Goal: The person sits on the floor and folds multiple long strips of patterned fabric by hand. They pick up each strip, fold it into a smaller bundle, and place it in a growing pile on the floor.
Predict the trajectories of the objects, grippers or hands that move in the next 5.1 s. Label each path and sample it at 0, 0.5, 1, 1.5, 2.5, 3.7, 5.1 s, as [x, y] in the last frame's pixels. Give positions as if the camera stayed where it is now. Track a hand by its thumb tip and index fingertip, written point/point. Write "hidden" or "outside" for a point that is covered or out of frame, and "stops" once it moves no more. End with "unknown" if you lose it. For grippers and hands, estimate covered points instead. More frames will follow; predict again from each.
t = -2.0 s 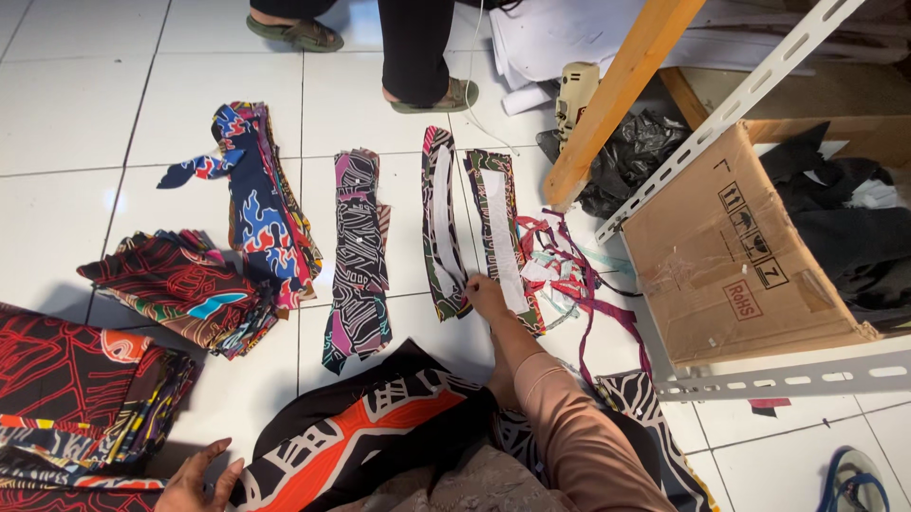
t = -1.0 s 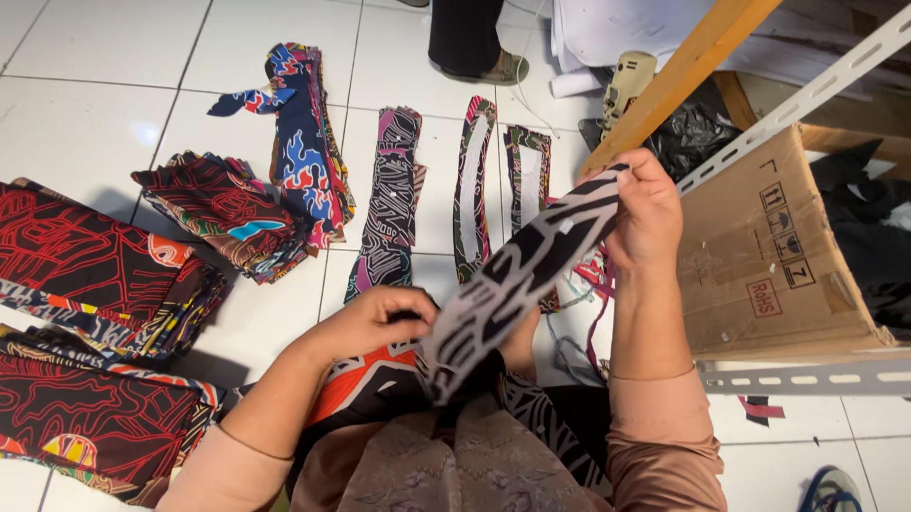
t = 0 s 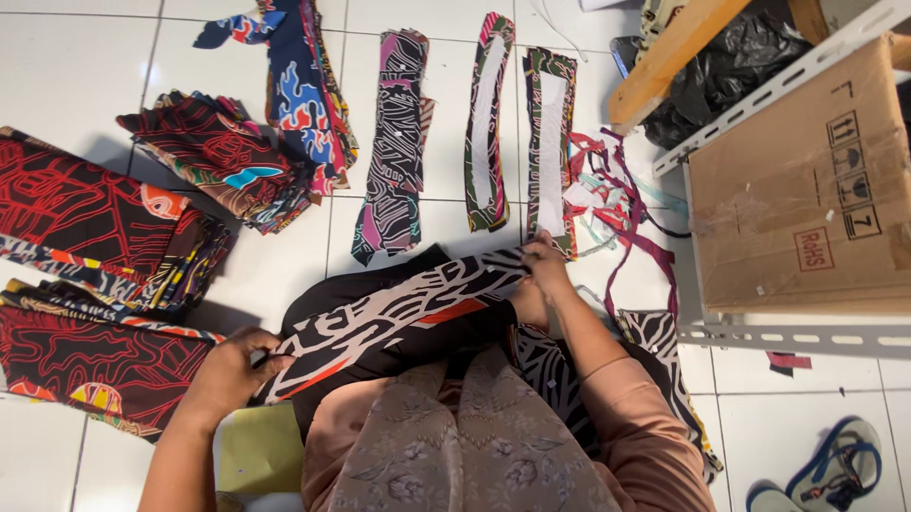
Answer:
narrow black and beige patterned strip: [396, 306] [329, 335] [375, 306] stops
black fabric piece with white stripes: [548, 373] [548, 373] [548, 373] [595, 370] [589, 352] [606, 402] [705, 418]
black and beige fabric piece with slate and orange patches: [662, 370] [662, 370] [662, 370] [662, 370] [662, 370] [679, 402] [735, 439]
left hand: [288, 363]/[274, 350] [213, 380]/[204, 372] [367, 340]/[369, 344] [523, 330]/[526, 336] [512, 323]/[506, 312] [497, 339]/[498, 337] [553, 343]/[567, 316]
right hand: [522, 253]/[521, 246] [506, 281]/[501, 271] [541, 326]/[563, 325] [565, 340]/[571, 330] [562, 341]/[561, 336] [627, 325]/[629, 322] [715, 436]/[718, 425]

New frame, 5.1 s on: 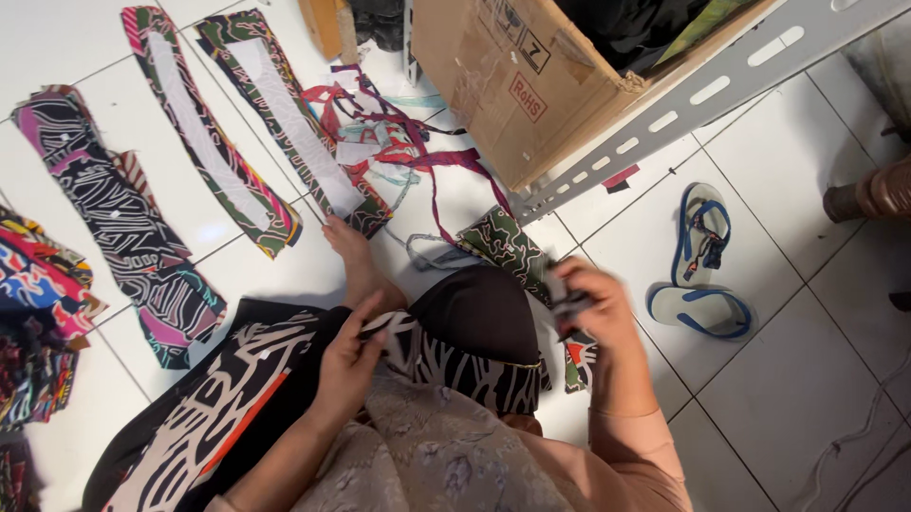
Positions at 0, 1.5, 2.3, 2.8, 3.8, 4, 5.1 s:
black and beige fabric piece with slate and orange patches: [567, 313] [457, 359] [297, 343] [289, 390] [55, 486] outside [208, 445]
left hand: [383, 335]/[380, 300] [365, 324]/[365, 289] [134, 312]/[109, 259] [194, 409]/[169, 364] [182, 392]/[127, 366] [199, 423]/[106, 418] outside/[179, 498]
right hand: [562, 312]/[561, 301] [557, 409]/[551, 391] [489, 347]/[485, 339] [341, 331]/[329, 320] [225, 417]/[185, 357] [153, 442]/[95, 450] [298, 359]/[298, 340]

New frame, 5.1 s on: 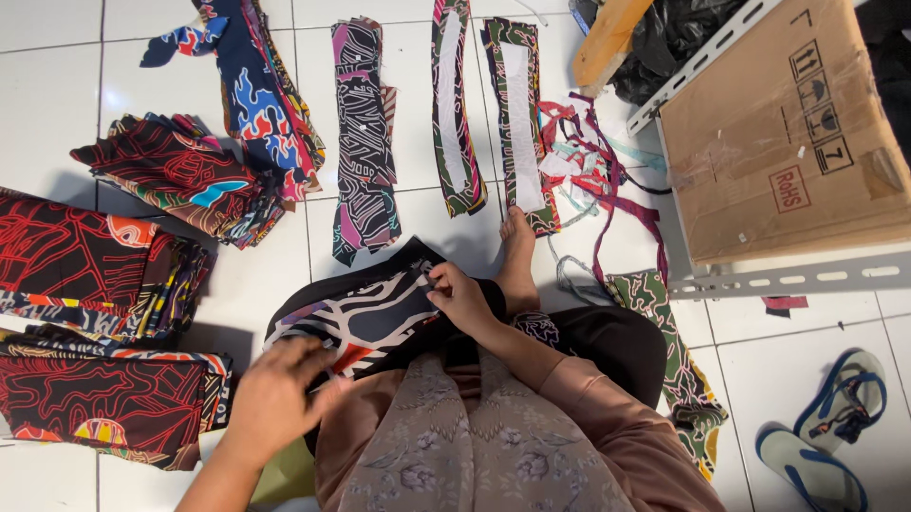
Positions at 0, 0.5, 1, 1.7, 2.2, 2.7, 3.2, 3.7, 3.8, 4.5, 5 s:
narrow black and beige patterned strip: [366, 312] [366, 312] [366, 312] [366, 312] [286, 394] [284, 442] [351, 264] [374, 185] [373, 179] [364, 179] [364, 179]
black, orange and white patterned strip: hidden hidden hidden hidden hidden [291, 484] [383, 266] [392, 197] [391, 194] hidden hidden
black and beige fabric piece with slate and orange patches: [367, 316] [376, 322] [403, 290] [388, 288] [346, 323] [344, 324] [369, 117] [366, 127] stops
left hand: [337, 373]/[328, 343] [406, 303]/[427, 279] [426, 261]/[437, 226] [347, 333]/[354, 313] [289, 358]/[259, 334] [315, 380]/[324, 345] [365, 190]/[360, 160] [370, 153]/[365, 140] [371, 159]/[367, 146] [319, 169]/[305, 145] [281, 284]/[284, 276]
right hand: [429, 293]/[436, 278] [435, 319]/[425, 318] [447, 272]/[469, 238] [442, 242]/[445, 234] [400, 270]/[403, 261] [432, 310]/[422, 332] [373, 84]/[369, 56] [475, 173]/[474, 158] [493, 195]/[489, 184] [459, 193]/[461, 187] [461, 179]/[462, 176]

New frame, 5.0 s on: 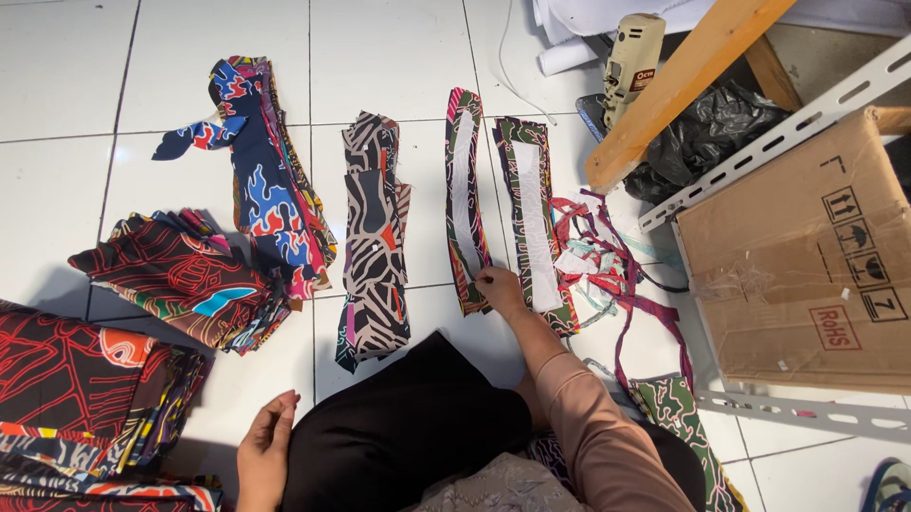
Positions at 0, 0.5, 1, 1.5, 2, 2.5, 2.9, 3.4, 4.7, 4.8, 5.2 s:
narrow curved green and pink patterned strip: [464, 199] [472, 257] outside outside [405, 505] [411, 485] [414, 494] outside outside outside outside
wide green and pink strip with white backing: [534, 225] [534, 225] [534, 225] [534, 225] [540, 229] [534, 224] [536, 227] [551, 246] outside [213, 493] [205, 359]
left hand: [290, 411]/[293, 398] [372, 417]/[334, 376] outside outside outside/[249, 503] outside/[231, 503] outside/[229, 502] [287, 506]/[256, 457] outside outside [226, 426]/[207, 431]
right hand: [478, 279]/[478, 276] [504, 270]/[492, 267] [799, 403]/[749, 419] [645, 373]/[630, 375] [534, 327]/[532, 321] [534, 324]/[535, 321] [547, 319]/[544, 316] [575, 278]/[570, 270] [537, 418]/[522, 392] [508, 429]/[505, 403] [520, 495]/[513, 499]

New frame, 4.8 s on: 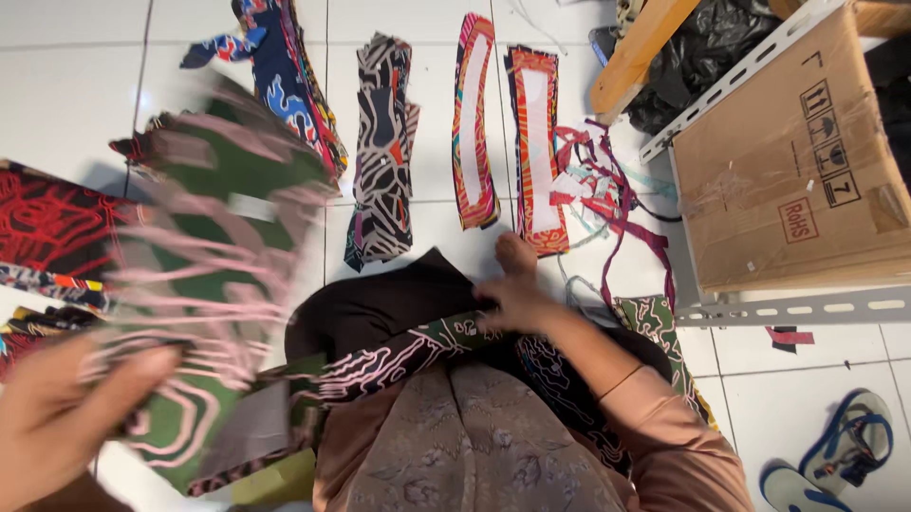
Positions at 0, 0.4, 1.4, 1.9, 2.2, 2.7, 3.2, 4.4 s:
narrow curved green and pink patterned strip: [391, 358] [379, 366] [434, 281] [482, 264] [508, 260] [359, 305] stops
wide green and pink strip with white backing: [214, 277] [211, 181] hidden hidden hidden [358, 330] stops
black and green fabric piece with thin pink lines: [562, 384] [562, 384] [562, 384] [562, 384] [562, 384] [562, 384] [569, 372] [579, 371]
left hand: [183, 362]/[196, 340] [226, 237]/[211, 245] [408, 317]/[395, 294] [427, 355]/[436, 336] [384, 348]/[389, 323] [313, 321]/[308, 298] [513, 327]/[514, 318] [517, 323]/[519, 314]
right hand: [484, 315]/[482, 292] [477, 331]/[468, 329] [499, 252]/[518, 234] [560, 190]/[595, 181] [660, 217]/[698, 204] [529, 320]/[534, 306] [560, 341]/[564, 334] [551, 331]/[549, 327]

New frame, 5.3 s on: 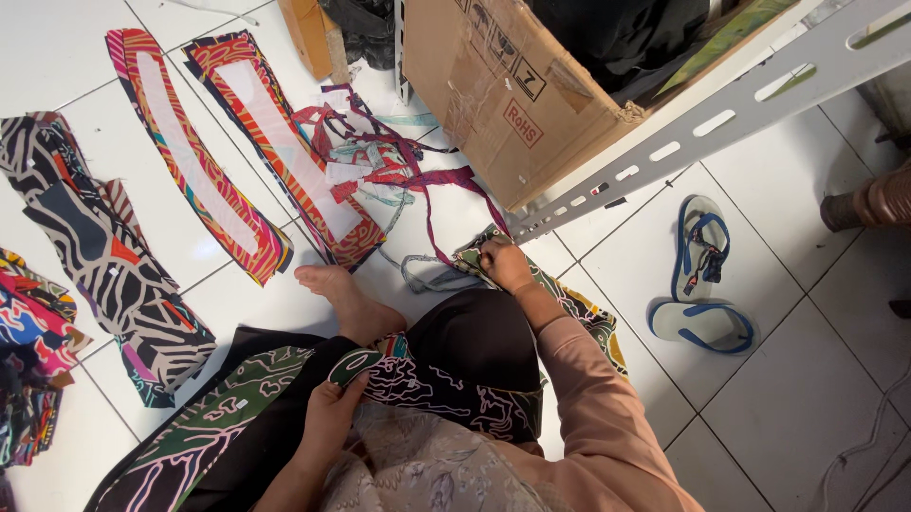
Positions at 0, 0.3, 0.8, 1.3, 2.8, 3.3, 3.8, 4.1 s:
black and green fabric piece with thin pink lines: [441, 391] [443, 387] [440, 382] [443, 390] [441, 392] [449, 424] [427, 435] [388, 424]
green fabric piece with pale squiggles: [552, 292] [553, 290] [552, 291] [552, 296] [641, 312] [473, 407] [421, 399] [387, 395]
left hand: [365, 376]/[374, 370] [366, 374]/[374, 363] [367, 364]/[380, 358] [368, 372]/[382, 366] [362, 352]/[382, 350] [378, 380]/[402, 366] [343, 370]/[369, 343] [233, 380]/[255, 300]
right hand: [485, 257]/[486, 253] [493, 256]/[492, 250] [508, 258]/[507, 255] [481, 254]/[484, 247] [691, 302]/[690, 286] [402, 386]/[401, 378] [499, 386]/[491, 380] [545, 339]/[552, 328]

